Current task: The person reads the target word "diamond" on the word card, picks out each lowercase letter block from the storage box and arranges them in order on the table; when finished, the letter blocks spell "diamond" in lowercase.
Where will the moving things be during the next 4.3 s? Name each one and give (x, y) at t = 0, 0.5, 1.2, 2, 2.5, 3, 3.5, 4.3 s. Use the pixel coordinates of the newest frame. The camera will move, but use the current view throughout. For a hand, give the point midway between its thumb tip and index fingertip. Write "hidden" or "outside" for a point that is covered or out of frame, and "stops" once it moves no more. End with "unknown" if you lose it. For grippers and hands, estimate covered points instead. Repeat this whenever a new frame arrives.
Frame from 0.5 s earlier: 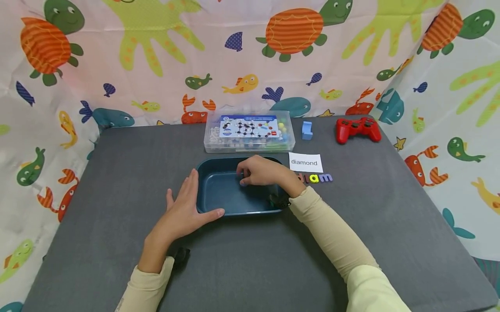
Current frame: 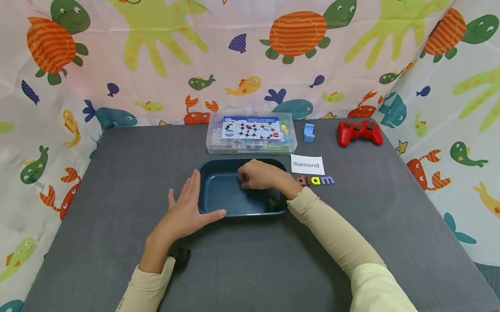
purple letter o block: hidden hidden (264, 162) (313, 163) (337, 168) (344, 177) (339, 180) (339, 180)
right hand: (244, 184) (240, 187) (262, 162) (313, 164) (336, 169) (343, 177) (338, 181) (338, 181)

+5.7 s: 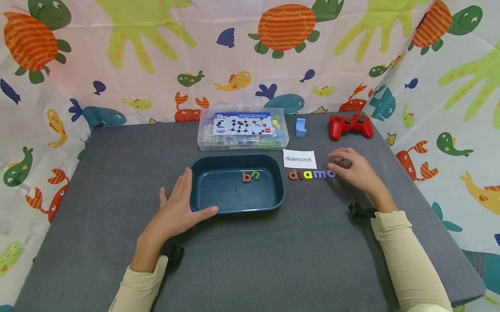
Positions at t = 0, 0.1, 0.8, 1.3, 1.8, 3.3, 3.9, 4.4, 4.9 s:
green letter n block: (255, 175) (255, 175) (255, 175) hidden hidden hidden hidden (290, 163) (322, 165)
right hand: (328, 161) (330, 151) (264, 132) (240, 172) (243, 175) (245, 171) (257, 162) (288, 162) (321, 166)

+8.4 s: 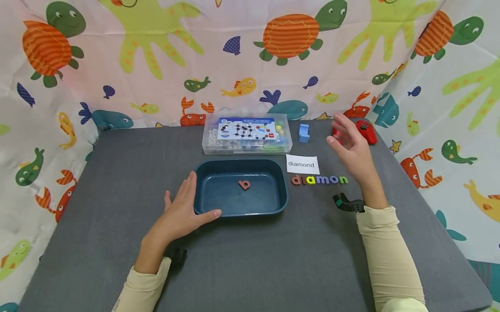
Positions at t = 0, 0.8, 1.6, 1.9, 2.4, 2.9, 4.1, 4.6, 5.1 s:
reddish-brown letter d block: (245, 185) (245, 185) (242, 181) (243, 182) (245, 176) (248, 170) (301, 161) (325, 164) (342, 168)
right hand: (330, 127) (239, 155) (239, 186) (240, 189) (240, 188) (241, 173) (299, 163) (321, 167) (337, 170)

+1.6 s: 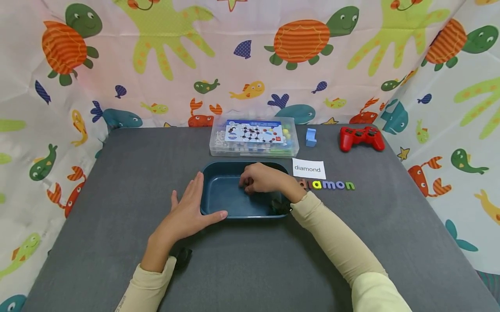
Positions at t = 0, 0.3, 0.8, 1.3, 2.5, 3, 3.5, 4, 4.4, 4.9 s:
reddish-brown letter d block: (248, 183) (248, 184) (251, 179) (254, 173) (308, 165) (332, 169) (348, 173) (360, 177) stops
right hand: (245, 188) (246, 191) (246, 190) (247, 175) (306, 166) (328, 171) (344, 175) (356, 179) (361, 176) (361, 169)

